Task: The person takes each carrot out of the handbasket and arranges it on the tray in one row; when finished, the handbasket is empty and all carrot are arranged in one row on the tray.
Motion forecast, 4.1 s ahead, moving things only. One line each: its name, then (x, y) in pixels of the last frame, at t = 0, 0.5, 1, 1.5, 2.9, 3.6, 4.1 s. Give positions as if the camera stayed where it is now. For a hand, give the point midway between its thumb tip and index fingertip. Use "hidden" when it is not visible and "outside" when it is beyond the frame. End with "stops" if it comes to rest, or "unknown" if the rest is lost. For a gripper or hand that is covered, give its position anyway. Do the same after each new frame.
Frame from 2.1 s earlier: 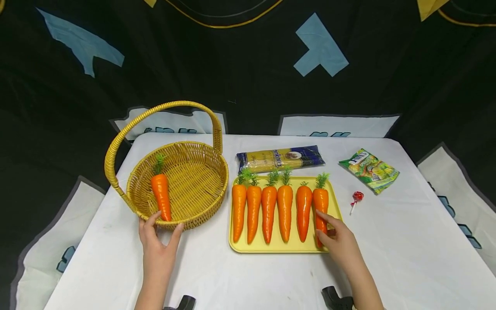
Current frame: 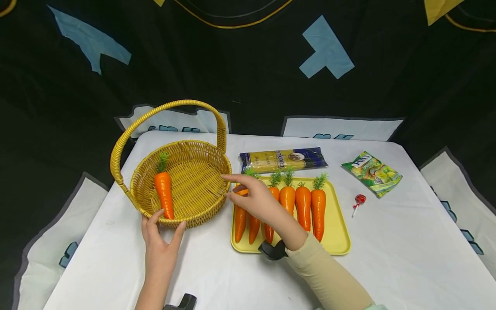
orange carrot with green top: (164, 192) (164, 192) (164, 192) (161, 192) (175, 177) (238, 175) (302, 196)
right hand: (218, 185) (175, 188) (161, 197) (156, 205) (172, 193) (237, 196) (294, 210)

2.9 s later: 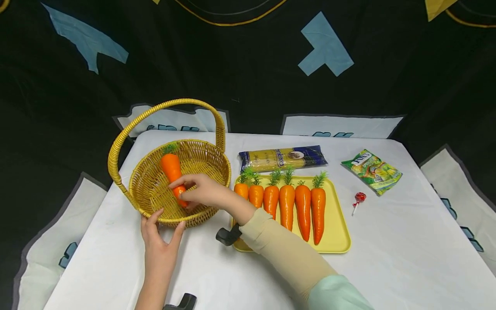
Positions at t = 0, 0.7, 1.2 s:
orange carrot with green top: (174, 177) (237, 174) (301, 194)
right hand: (171, 193) (236, 196) (294, 209)

